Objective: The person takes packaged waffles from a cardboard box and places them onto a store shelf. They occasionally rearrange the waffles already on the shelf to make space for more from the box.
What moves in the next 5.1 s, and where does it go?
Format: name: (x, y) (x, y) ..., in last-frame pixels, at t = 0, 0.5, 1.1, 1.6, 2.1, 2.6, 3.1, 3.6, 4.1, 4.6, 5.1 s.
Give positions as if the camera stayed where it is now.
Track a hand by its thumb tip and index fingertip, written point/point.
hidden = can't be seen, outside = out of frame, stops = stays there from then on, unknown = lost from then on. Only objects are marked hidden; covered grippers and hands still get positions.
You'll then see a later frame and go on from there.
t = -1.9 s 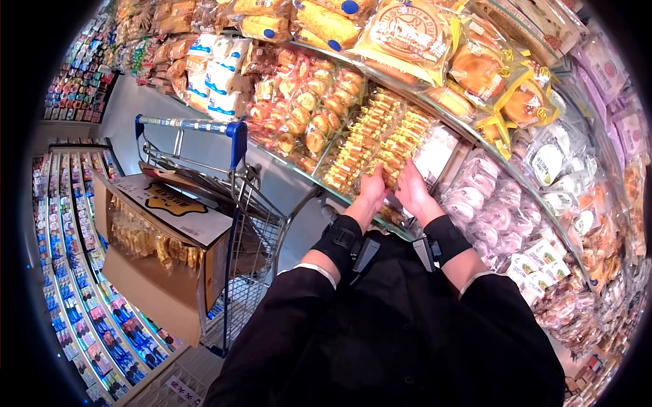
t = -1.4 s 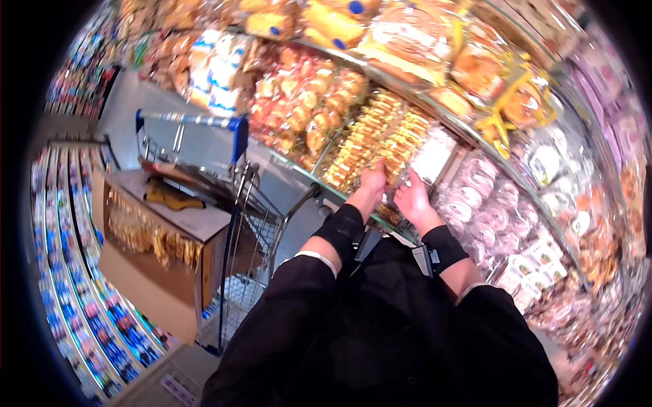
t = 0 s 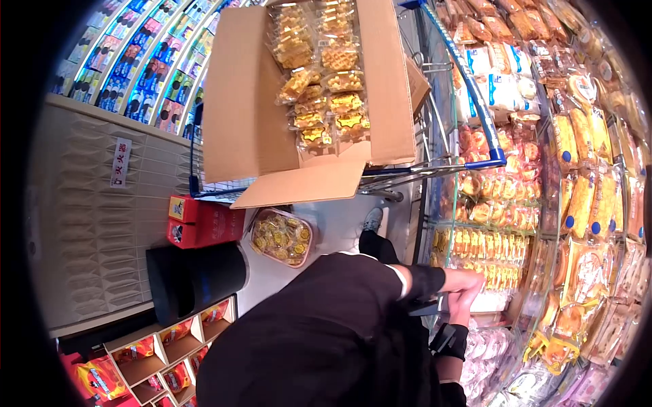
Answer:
bunch of wrapped waffles: (296, 84) (307, 84) (300, 79) (296, 99) (322, 129) (329, 118) (257, 48) (417, 257) (413, 243) (402, 279) (441, 280)
left hand: (484, 273)/(473, 281) (306, 102)/(299, 70) (301, 84)/(303, 62) (293, 89)/(282, 74) (328, 126)/(331, 109) (351, 127)/(356, 112) (293, 45)/(303, 28) (460, 273)/(453, 270) (467, 311)/(483, 310) (451, 315)/(449, 302) (467, 293)/(457, 283)

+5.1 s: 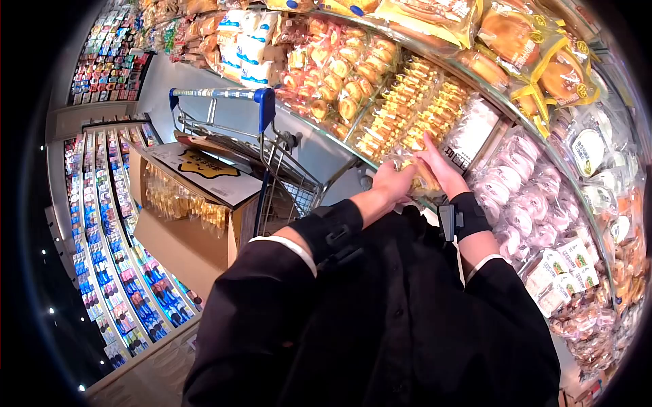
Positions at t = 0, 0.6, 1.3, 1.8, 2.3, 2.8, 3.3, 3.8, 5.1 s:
bunch of wrapped waffles: (417, 173) (400, 160) (417, 164) (411, 158) (408, 164) (417, 159) (417, 159) (413, 157) (419, 155)
left hand: (415, 164)/(405, 167) (407, 149)/(399, 155) (423, 160)/(425, 165) (409, 161)/(414, 161) (405, 171)/(397, 151) (409, 159)/(401, 162) (429, 166)/(400, 159) (410, 155)/(399, 172) (408, 143)/(418, 152)
right hand: (422, 136)/(410, 152) (411, 141)/(415, 147) (423, 174)/(420, 157) (420, 167)/(412, 151) (415, 177)/(418, 179) (428, 182)/(425, 180) (435, 145)/(420, 160) (436, 149)/(429, 154) (450, 118)/(454, 130)

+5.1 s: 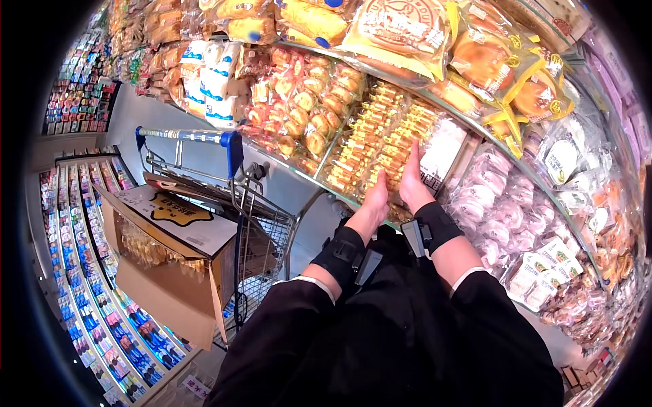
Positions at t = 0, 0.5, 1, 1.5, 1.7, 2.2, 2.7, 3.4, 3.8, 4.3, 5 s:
wrapped waffle pack: hidden hidden hidden hidden hidden hidden (144, 313) (192, 255) (149, 287) (364, 233) (389, 203)
left hand: (378, 170)/(389, 177) (379, 170)/(388, 179) (380, 171)/(391, 176) (382, 170)/(395, 177) (382, 172)/(396, 179) (385, 170)/(380, 187) (203, 286)/(205, 255) (200, 257)/(190, 257) (135, 297)/(139, 293) (356, 220)/(361, 219) (377, 187)/(379, 187)
right hand: (419, 142)/(423, 152) (426, 132)/(430, 134) (446, 122)/(443, 120) (445, 136)/(439, 134) (435, 171)/(427, 173) (409, 182)/(397, 188) (407, 179)/(382, 201) (410, 176)/(386, 199) (410, 176)/(386, 197) (411, 178)/(388, 185) (411, 173)/(392, 174)

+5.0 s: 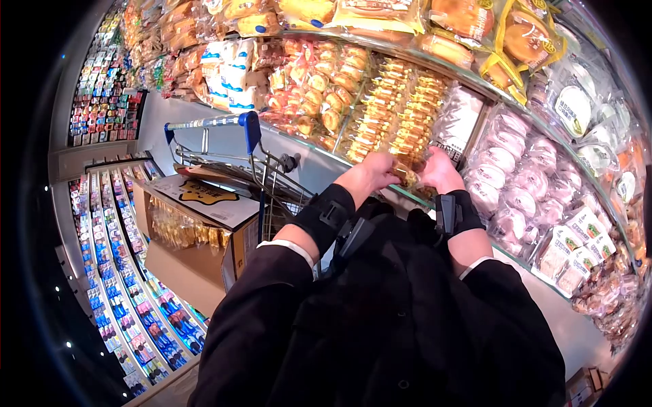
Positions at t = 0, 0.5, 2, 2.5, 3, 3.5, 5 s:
left hand: (393, 158)/(396, 159) (392, 159)/(393, 157) (403, 193)/(399, 169) (406, 200)/(410, 176) (393, 173)/(391, 161) (386, 168)/(385, 156) (377, 163)/(374, 158)
right hand: (429, 144)/(410, 148) (424, 156)/(423, 168) (407, 187)/(403, 174) (418, 185)/(410, 165) (411, 176)/(412, 176) (423, 175)/(424, 173) (411, 187)/(415, 187)

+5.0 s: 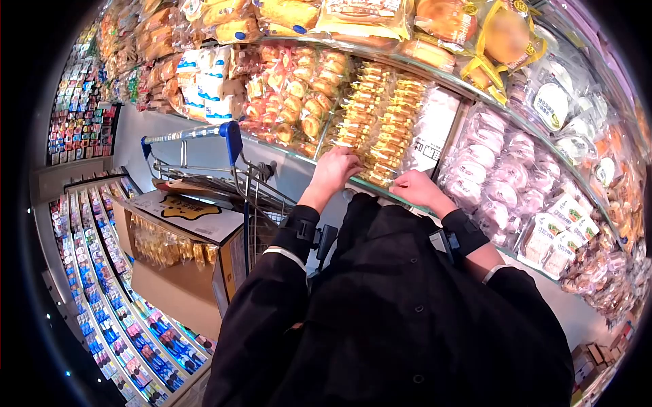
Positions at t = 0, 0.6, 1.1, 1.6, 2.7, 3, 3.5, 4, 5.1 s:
yellow-label waffle packs: hidden hidden hidden hidden (213, 234) (221, 225) (205, 243) (166, 296) (443, 104)
clear-wrapped waffle packs: hidden hidden hidden hidden (195, 234) (200, 224) (188, 235) (143, 290) (281, 245)
left hand: (360, 167)/(357, 162) (364, 165)/(362, 159) (374, 161)/(372, 151) (359, 169)/(360, 158) (221, 250)/(195, 229) (226, 229)/(196, 213) (198, 239)/(187, 223) (157, 306)/(130, 266) (291, 253)/(295, 227)
right hand: (394, 188)/(398, 188) (394, 182)/(404, 182) (402, 174)/(409, 171) (401, 169)/(406, 168) (419, 121)/(429, 120) (445, 161)/(460, 152) (370, 155)/(389, 130) (175, 316)/(163, 277) (449, 103)/(449, 94)

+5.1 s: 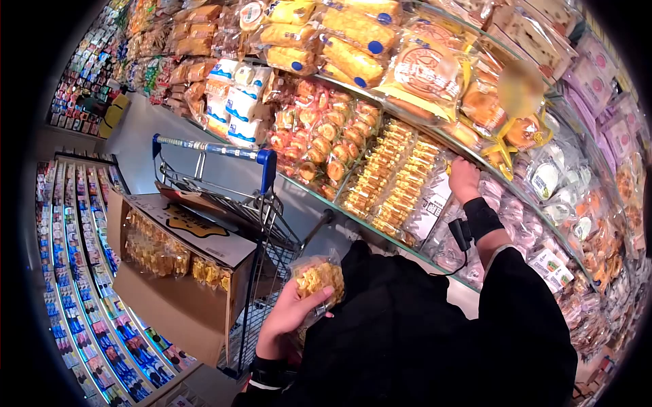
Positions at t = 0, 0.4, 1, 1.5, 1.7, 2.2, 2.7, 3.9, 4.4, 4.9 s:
clear-wrapped waffle packs: (318, 281) (302, 242) (327, 215) (330, 201) (331, 201) (326, 199) (351, 185) (451, 166) (451, 164) (455, 172)
left hand: (330, 289)/(330, 265) (311, 250)/(311, 224) (336, 224)/(338, 199) (341, 210)/(342, 189) (343, 211)/(343, 189) (337, 208)/(337, 184) (361, 187)/(364, 176) (442, 171)/(452, 174) (438, 181)/(442, 172) (451, 167)/(462, 173)
right hand: (459, 169)/(460, 161) (446, 167)/(454, 160) (458, 165)/(458, 164) (455, 178)/(450, 180) (466, 166)/(460, 159) (469, 163)/(463, 161) (459, 165)/(454, 165) (456, 175)/(460, 167) (454, 168)/(456, 165) (447, 199)/(446, 185)

